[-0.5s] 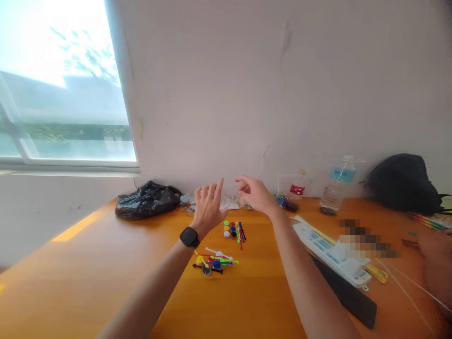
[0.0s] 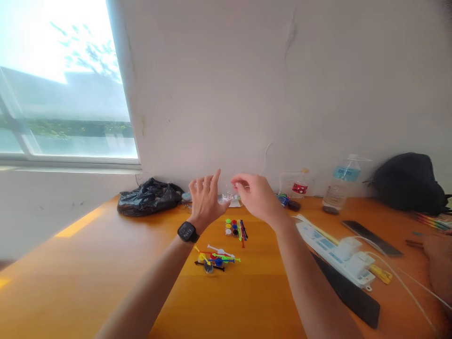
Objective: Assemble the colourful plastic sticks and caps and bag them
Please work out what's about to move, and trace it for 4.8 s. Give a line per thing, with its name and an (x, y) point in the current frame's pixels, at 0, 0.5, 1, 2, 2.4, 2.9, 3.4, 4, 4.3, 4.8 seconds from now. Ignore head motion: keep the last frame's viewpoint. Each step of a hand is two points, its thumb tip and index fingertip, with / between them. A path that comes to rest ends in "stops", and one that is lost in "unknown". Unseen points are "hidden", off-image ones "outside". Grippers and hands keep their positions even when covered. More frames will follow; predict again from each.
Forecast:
small clear plastic bag: (227, 191) (225, 191) (224, 189) (217, 192) (209, 192) (208, 191) (209, 189) (211, 190) (219, 189) (221, 193)
red and white plastic sticks with caps: (218, 252) (218, 252) (218, 252) (218, 252) (214, 254) (212, 250) (209, 239) (231, 179) (230, 177) (227, 186)
left hand: (227, 196)/(219, 170) (226, 193)/(218, 170) (226, 191)/(215, 166) (217, 197)/(216, 173) (213, 198)/(209, 177) (216, 197)/(210, 178) (217, 194)/(211, 175) (220, 196)/(215, 176) (229, 199)/(223, 175) (231, 196)/(227, 175)
right hand: (238, 185)/(229, 187) (239, 186)/(230, 184) (232, 179)/(225, 178) (221, 199)/(226, 200) (219, 268)/(219, 254) (209, 256)/(210, 250) (207, 238)/(210, 237) (239, 174)/(241, 178) (235, 171)/(236, 175) (234, 184)/(234, 187)

